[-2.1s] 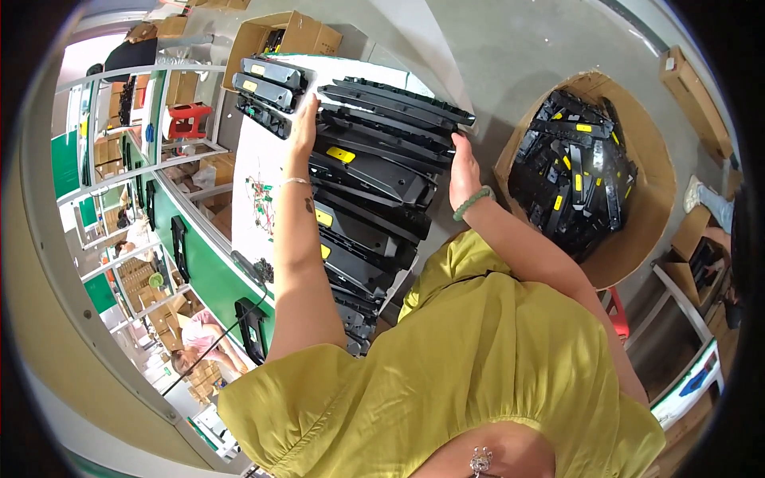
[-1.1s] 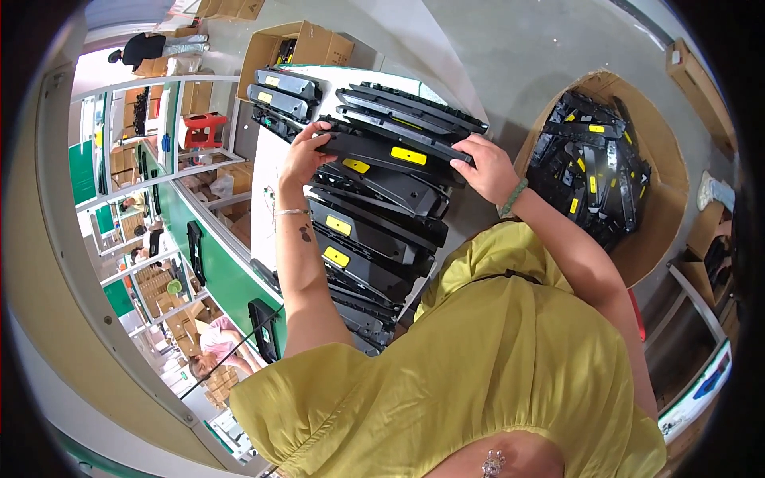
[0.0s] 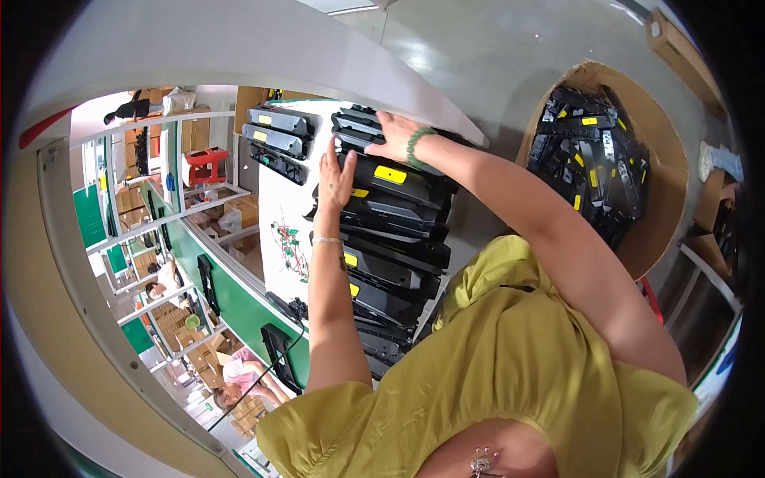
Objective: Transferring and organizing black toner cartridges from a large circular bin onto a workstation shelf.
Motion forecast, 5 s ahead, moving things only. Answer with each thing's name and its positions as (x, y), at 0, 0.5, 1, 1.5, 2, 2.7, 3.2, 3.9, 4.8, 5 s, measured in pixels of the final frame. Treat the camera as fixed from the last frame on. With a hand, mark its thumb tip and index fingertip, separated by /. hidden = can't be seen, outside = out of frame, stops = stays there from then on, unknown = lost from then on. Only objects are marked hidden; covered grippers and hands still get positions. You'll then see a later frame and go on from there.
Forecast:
bunch of black toner cartridges: hidden hidden hidden hidden (590, 119) (576, 127) (582, 142) (600, 154) (610, 207) (606, 234)
left hand: (353, 153)/(334, 137) (352, 156)/(325, 137) (592, 221)/(595, 206) (539, 130)/(547, 113) (570, 124)/(569, 103) (588, 130)/(573, 121) (585, 127)/(560, 110) (596, 147)/(576, 132) (608, 202)/(608, 208) (607, 230)/(603, 236)
right hand: (366, 149)/(381, 116) (356, 159)/(355, 131) (591, 254)/(593, 253) (612, 194)/(623, 180) (598, 136)/(608, 137) (616, 172)/(636, 169) (590, 172)/(610, 167) (626, 166)/(624, 148) (617, 207)/(615, 202) (614, 235)/(612, 236)

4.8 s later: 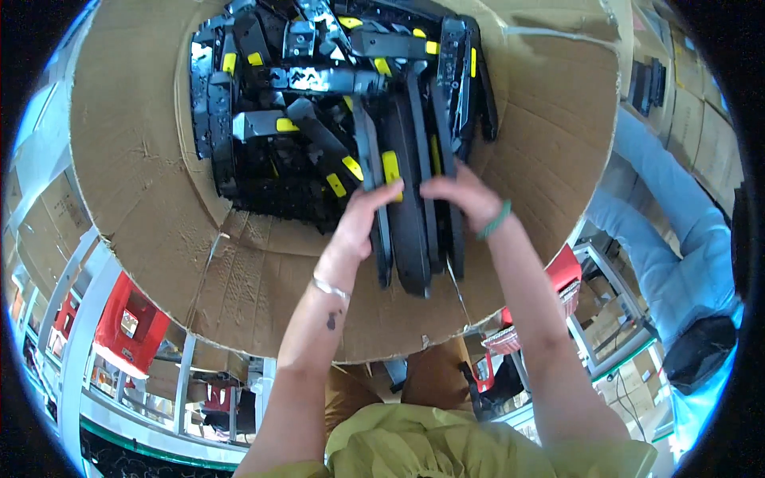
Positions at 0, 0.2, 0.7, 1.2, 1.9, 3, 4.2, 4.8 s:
bunch of black toner cartridges: (409, 185) (421, 237) (312, 96) (340, 126) outside (239, 462) (234, 462) (228, 463)
left hand: (398, 184)/(405, 186) (415, 240)/(418, 237) (284, 103)/(305, 85) (320, 126)/(334, 118) outside (235, 470)/(238, 472) (232, 472)/(227, 472) outside
right hand: (425, 189)/(423, 159) (432, 253)/(441, 219) (304, 92)/(309, 34) (341, 123)/(352, 87) outside (232, 476)/(202, 457) (216, 467)/(190, 459) outside

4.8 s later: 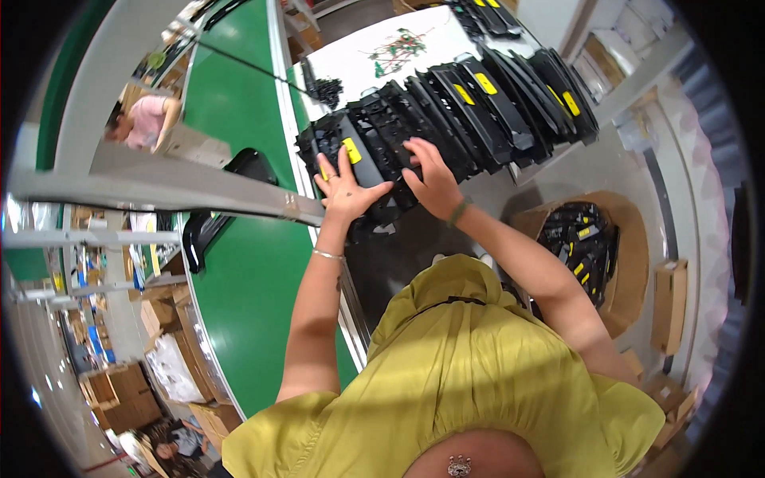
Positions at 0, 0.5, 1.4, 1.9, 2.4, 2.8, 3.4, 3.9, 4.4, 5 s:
large cardboard bin: (583, 257) (583, 257) (552, 256) (515, 263) stops
bunch of black toner cartridges: hidden hidden hidden hidden (528, 281) (512, 241) (536, 300) (540, 288) (552, 260) (551, 271)
left hand: (388, 186)/(341, 144) (495, 200)/(501, 169) (513, 198)/(504, 190) (500, 247)/(521, 238) (499, 249)/(519, 240) (512, 252)/(507, 231) (522, 306)/(527, 294) (532, 296)/(533, 290) (557, 263)/(549, 250) (560, 268)/(549, 257)
right hand: (410, 172)/(411, 144) (535, 293)/(537, 288) (552, 336)/(550, 342) (514, 302)/(524, 295) (523, 289)/(537, 285) (523, 258)/(539, 249) (527, 303)/(539, 310) (529, 294)/(542, 297) (552, 265)/(568, 268) (553, 273)/(557, 274)

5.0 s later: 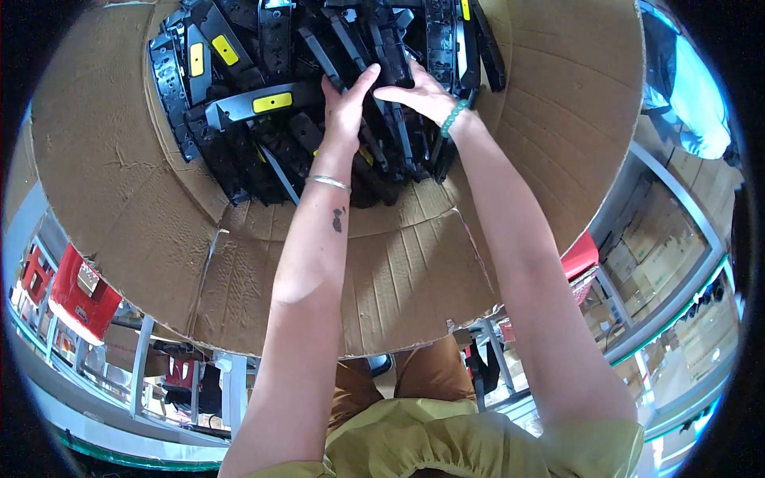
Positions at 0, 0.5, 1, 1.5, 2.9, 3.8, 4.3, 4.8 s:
bunch of black toner cartridges: (373, 96) (382, 158) (381, 232) outside outside hidden hidden hidden
bunch of black toner cartridges: hidden hidden hidden hidden hidden hidden (399, 106) (381, 146)
left hand: (375, 72)/(341, 67) (366, 130)/(377, 130) (388, 260)/(380, 219) outside outside (280, 176)/(280, 174) (394, 163)/(369, 171) (402, 166)/(385, 157)
right hand: (379, 92)/(393, 60) (393, 153)/(392, 115) (403, 261)/(412, 192) outside outside (297, 118)/(283, 81) (393, 145)/(407, 118) (392, 156)/(406, 129)

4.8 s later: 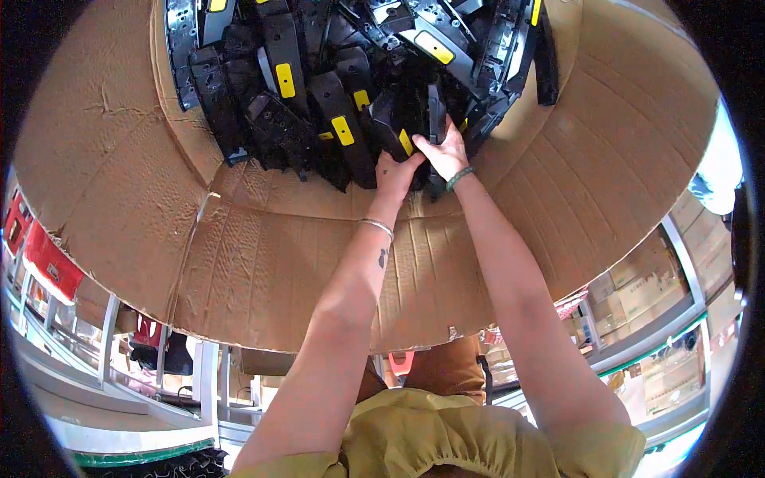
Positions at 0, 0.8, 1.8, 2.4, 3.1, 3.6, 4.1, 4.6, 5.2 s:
bunch of black toner cartridges: (409, 125) (317, 131) (367, 129) (409, 158) (307, 120) (279, 124) (305, 51) (306, 53) outside
left hand: (427, 152)/(410, 138) (329, 159)/(289, 151) (375, 145)/(358, 123) (410, 181)/(393, 139) (305, 136)/(295, 108) (272, 142)/(279, 125) (305, 57)/(304, 42) (286, 42)/(296, 45) outside
right hand: (419, 139)/(438, 114) (346, 142)/(374, 111) (383, 125)/(394, 92) (421, 167)/(415, 141) (322, 115)/(318, 102) (295, 122)/(310, 87) (338, 43)/(334, 32) (325, 31)/(351, 5) outside

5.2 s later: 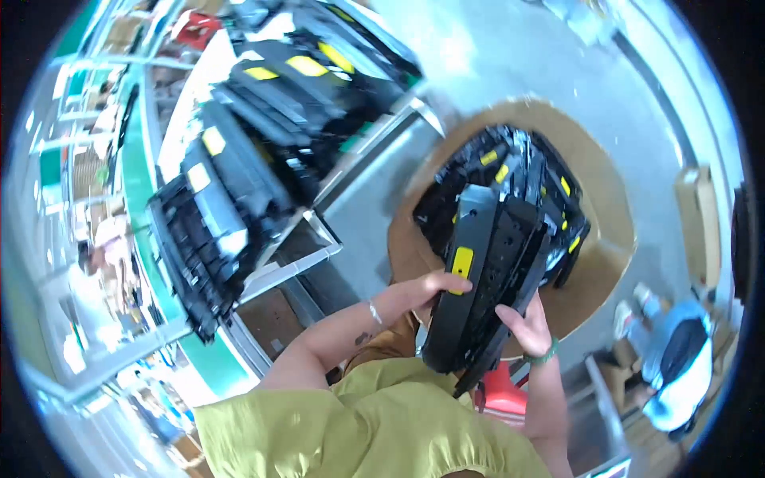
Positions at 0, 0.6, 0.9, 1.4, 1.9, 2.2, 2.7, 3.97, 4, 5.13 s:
bunch of black toner cartridges: (488, 287) (173, 227) (197, 215) (193, 242) (193, 242) (193, 242) (193, 242) hidden hidden hidden
black toner cartridge: hidden hidden hidden (256, 182) (252, 161) (261, 133) (252, 143) hidden hidden hidden
black toner cartridge with yellow label: hidden hidden hidden hidden hidden hidden hidden (495, 161) (492, 159) (449, 216)
black toner cartridge: hidden hidden hidden hidden hidden hidden hidden (529, 182) (534, 186) (471, 227)
left hand: (464, 286)/(478, 286) (140, 212)/(164, 200) (165, 203)/(177, 197) (191, 199)/(172, 172) (200, 191)/(191, 171) (238, 215)/(227, 184) (249, 233)/(223, 193) (497, 176)/(484, 156) (496, 174)/(484, 154) (449, 235)/(442, 209)
right hand: (495, 311)/(512, 261) (164, 183)/(190, 164) (185, 159)/(212, 155) (216, 168)/(239, 146) (232, 150)/(248, 121) (236, 122)/(252, 105) (235, 139)/(237, 107) (522, 184)/(547, 174) (524, 188)/(548, 179) (455, 231)/(470, 228)

